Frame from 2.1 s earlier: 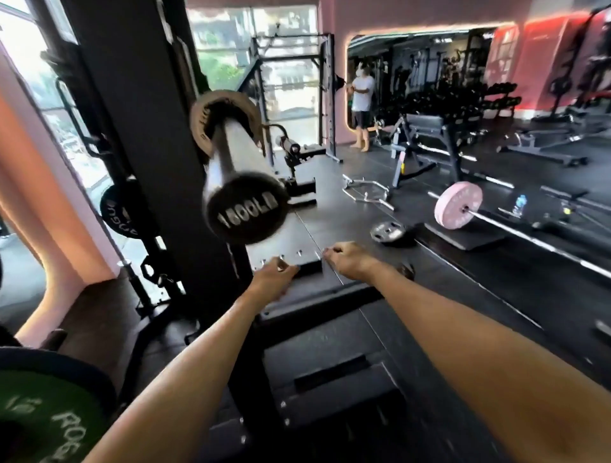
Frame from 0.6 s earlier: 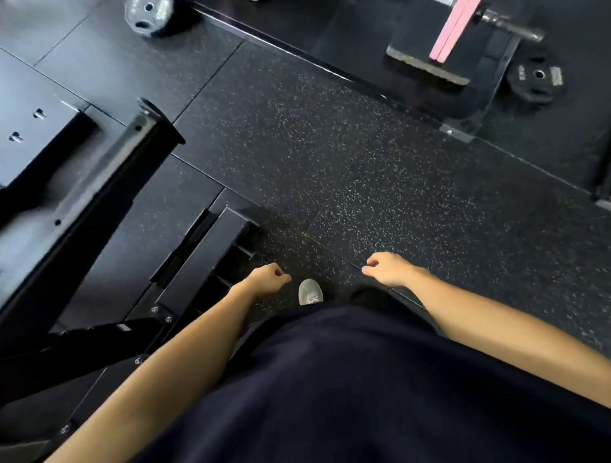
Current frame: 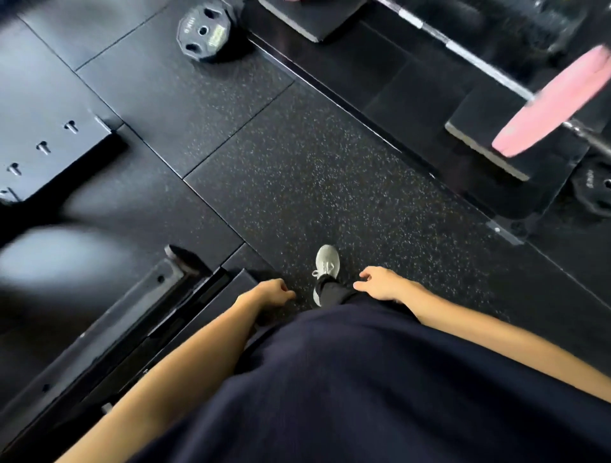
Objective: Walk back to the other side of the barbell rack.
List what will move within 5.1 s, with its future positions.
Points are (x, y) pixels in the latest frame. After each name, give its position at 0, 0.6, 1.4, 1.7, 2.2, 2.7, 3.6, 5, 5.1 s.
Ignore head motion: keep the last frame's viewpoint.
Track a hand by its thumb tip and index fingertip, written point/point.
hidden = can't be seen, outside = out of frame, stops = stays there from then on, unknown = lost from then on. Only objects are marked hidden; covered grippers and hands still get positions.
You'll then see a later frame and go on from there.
left hand: (291, 288)/(282, 290) (192, 124)/(189, 136) outside/(86, 5) outside outside outside outside outside outside
right hand: (352, 278)/(359, 270) (247, 91)/(256, 94) outside outside outside outside outside outside outside

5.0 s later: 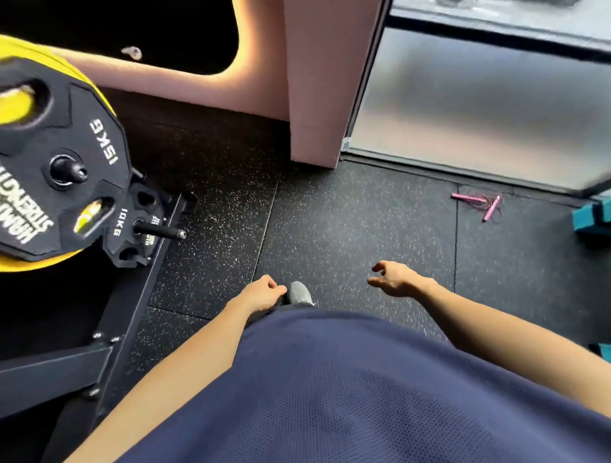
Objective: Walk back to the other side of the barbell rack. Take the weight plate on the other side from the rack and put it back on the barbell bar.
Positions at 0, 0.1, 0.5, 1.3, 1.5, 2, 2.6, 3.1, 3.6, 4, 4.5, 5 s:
left hand: (284, 284)/(275, 289) (279, 268)/(271, 274) (273, 253)/(268, 265) (97, 182)/(55, 201) outside unknown
right hand: (366, 274)/(374, 264) (357, 251)/(363, 241) (320, 198)/(316, 190) (167, 113)/(130, 87) (84, 51)/(22, 1) unknown

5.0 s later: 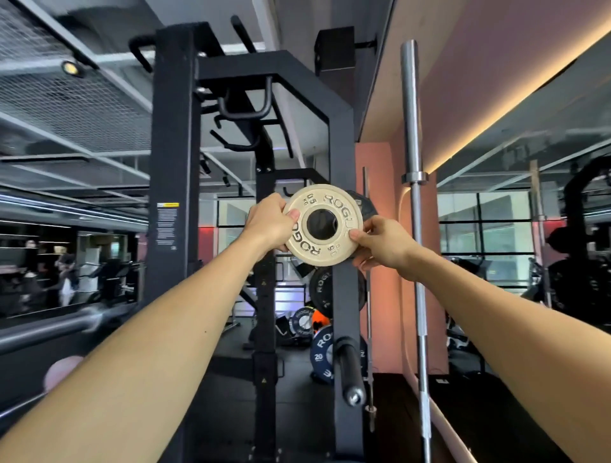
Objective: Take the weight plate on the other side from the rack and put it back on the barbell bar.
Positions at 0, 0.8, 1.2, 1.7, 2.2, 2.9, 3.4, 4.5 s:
small cream Rogue weight plate: (322, 225) outside outside outside outside outside outside outside
left hand: (290, 210)/(285, 215) outside outside outside outside outside outside outside
right hand: (347, 232)/(353, 235) outside outside outside outside outside outside outside

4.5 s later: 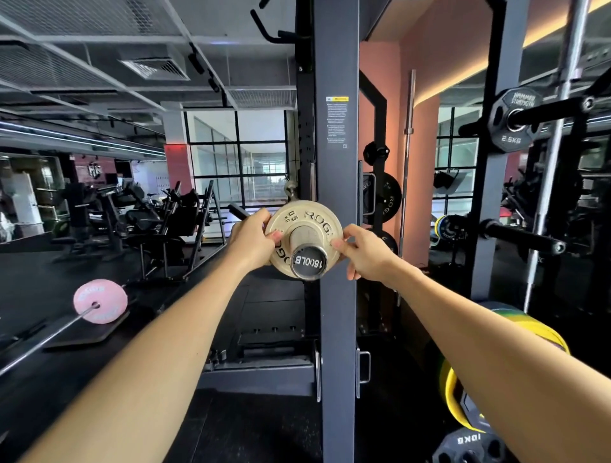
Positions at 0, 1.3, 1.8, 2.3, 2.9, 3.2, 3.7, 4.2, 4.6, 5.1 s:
small cream Rogue weight plate: (305, 239) (298, 214) stops
black barbell collar clamp: (217, 358) (217, 358) (217, 358) (217, 358) (217, 358) (217, 358) (217, 358) (210, 357) (213, 359) (196, 322)
left hand: (281, 230)/(278, 229) (283, 210)/(281, 209) (280, 221)/(269, 218) (213, 251)/(201, 242) (90, 272)/(82, 260) (101, 279)/(96, 269) (173, 301)/(170, 294) (205, 362)/(205, 353) (203, 363)/(205, 357) (181, 325)/(184, 322)
right hand: (333, 239)/(338, 245) (316, 213)/(320, 217) (308, 232)/(315, 235) (242, 274)/(253, 258) (129, 275)/(151, 254) (132, 287)/(156, 265) (191, 307)/(203, 293) (219, 350)/(219, 345) (226, 349)/(222, 349) (205, 316)/(209, 316)

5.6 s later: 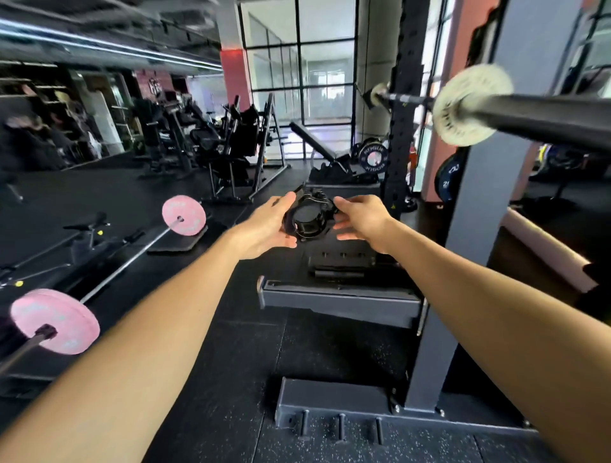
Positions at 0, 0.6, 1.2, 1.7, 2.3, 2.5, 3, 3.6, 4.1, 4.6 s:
black barbell collar clamp: (309, 216) (403, 183) (437, 196) (593, 171) outside outside outside (538, 115) (489, 110) (470, 110)
left hand: (295, 196)/(298, 208) (392, 149)/(396, 186) (434, 155)/(437, 206) (610, 109)/(602, 175) outside outside outside (539, 81)/(538, 117) (486, 85)/(489, 107) (459, 96)/(469, 108)
right hand: (334, 198)/(334, 208) (459, 145)/(437, 171) (545, 145)/(492, 184) outside outside outside outside (603, 91)/(576, 118) (524, 93)/(514, 116) (501, 90)/(499, 107)

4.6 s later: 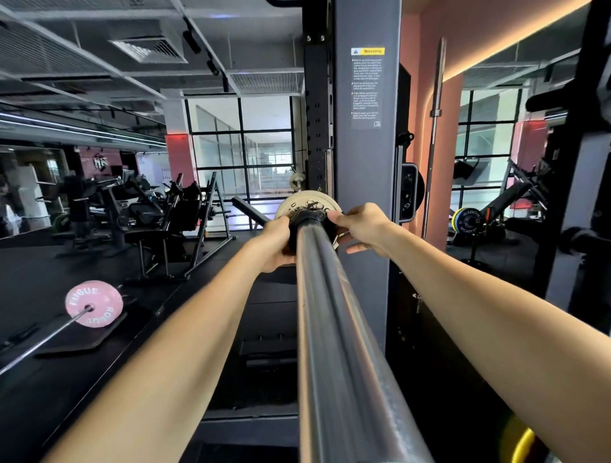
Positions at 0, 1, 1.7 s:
left hand: (290, 219)/(303, 229) (299, 195)/(320, 226) (305, 202)/(314, 226)
right hand: (327, 213)/(334, 226) (314, 200)/(307, 207) (329, 218)/(333, 230)

